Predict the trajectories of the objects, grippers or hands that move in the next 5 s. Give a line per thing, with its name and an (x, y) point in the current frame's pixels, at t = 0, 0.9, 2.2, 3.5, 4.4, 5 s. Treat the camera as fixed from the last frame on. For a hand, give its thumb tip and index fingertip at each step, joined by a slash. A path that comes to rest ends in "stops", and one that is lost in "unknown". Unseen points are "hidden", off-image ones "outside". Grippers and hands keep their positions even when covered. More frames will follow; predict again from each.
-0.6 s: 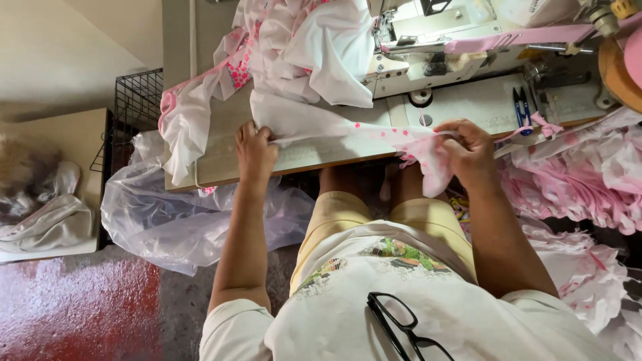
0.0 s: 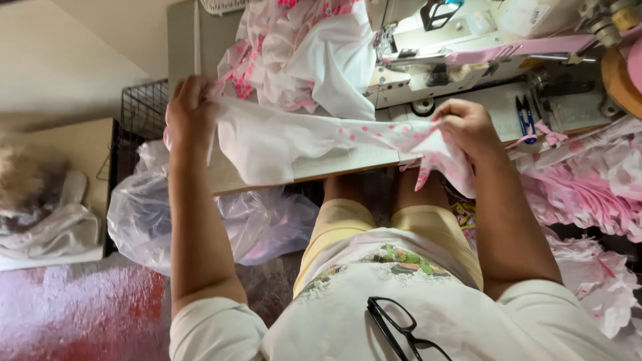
white fabric piece with pink flower dots: (336, 135) (340, 163) (374, 130) (371, 97) (380, 92) (380, 106)
left hand: (216, 114)/(217, 89) (268, 132)/(267, 123) (378, 59)/(374, 54) (319, 82)/(310, 76) (355, 157)/(362, 155) (348, 154)/(358, 136)
right hand: (441, 123)/(434, 117) (335, 166)/(333, 164) (390, 158)/(385, 158) (398, 136)/(396, 145) (420, 159)/(415, 162) (434, 118)/(436, 103)

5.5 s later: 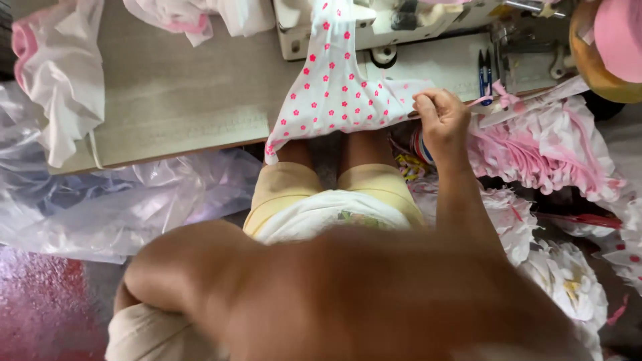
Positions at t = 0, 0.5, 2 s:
white fabric piece with pink flower dots: (331, 65) (324, 36) outside
left hand: (346, 125)/(344, 113) (300, 118)/(311, 106) outside
right hand: (415, 95)/(410, 96) (356, 82)/(351, 91) (333, 43)/(332, 21)

